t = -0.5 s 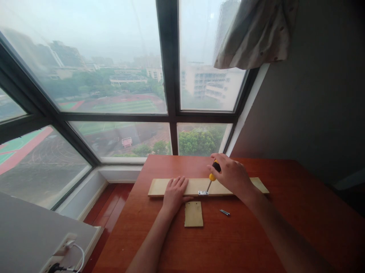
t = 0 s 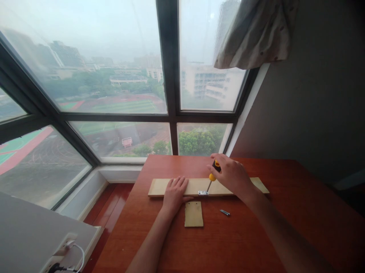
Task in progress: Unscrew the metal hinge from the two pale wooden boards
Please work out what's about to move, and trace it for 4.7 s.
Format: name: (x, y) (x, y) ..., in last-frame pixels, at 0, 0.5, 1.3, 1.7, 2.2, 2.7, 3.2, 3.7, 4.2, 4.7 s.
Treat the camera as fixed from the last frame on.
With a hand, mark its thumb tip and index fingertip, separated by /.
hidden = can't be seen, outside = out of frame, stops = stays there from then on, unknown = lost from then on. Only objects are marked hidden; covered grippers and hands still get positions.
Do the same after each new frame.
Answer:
yellow and black screwdriver: (213, 176) (212, 175) (213, 175) (213, 176) (213, 176) (212, 174) (212, 174) (212, 173) (227, 176) (232, 192)
right hand: (212, 166)/(211, 158) (214, 167)/(211, 157) (213, 165)/(212, 156) (212, 166)/(211, 154) (212, 166)/(210, 154) (212, 166)/(211, 157) (212, 165)/(212, 158) (214, 166)/(211, 156) (226, 166)/(219, 156) (206, 188)/(210, 189)

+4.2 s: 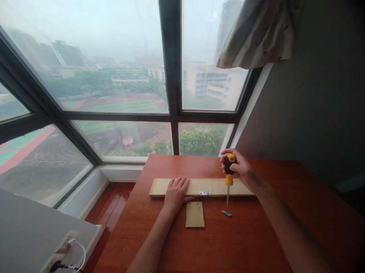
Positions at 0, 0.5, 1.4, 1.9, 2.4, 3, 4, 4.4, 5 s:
yellow and black screwdriver: (229, 177) (234, 193) (232, 193) (231, 192) (230, 190) (233, 194) (246, 216) (244, 207) (228, 175)
silver screw: (208, 193) (208, 193) (207, 193) hidden hidden (207, 193) (215, 206) (218, 213) (218, 213)
right hand: (228, 166)/(221, 156) (207, 188)/(211, 189) (210, 191)/(208, 192) (209, 190)/(207, 191) (211, 189)/(207, 191) (209, 189)/(208, 189) (222, 214)/(220, 214) (223, 204)/(222, 202) (224, 166)/(225, 161)

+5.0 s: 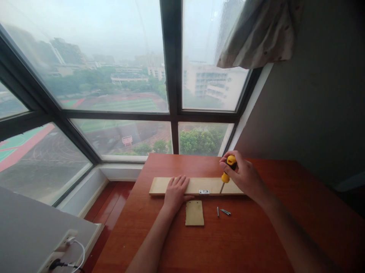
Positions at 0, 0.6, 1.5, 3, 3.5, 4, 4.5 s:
yellow and black screwdriver: (227, 174) (211, 175) (210, 175) (204, 175) stops
right hand: (224, 165)/(224, 160) (210, 165)/(213, 162) (209, 165)/(213, 162) (205, 167)/(204, 163) (206, 166)/(207, 163) (209, 169)/(208, 164) (209, 169)/(209, 164)

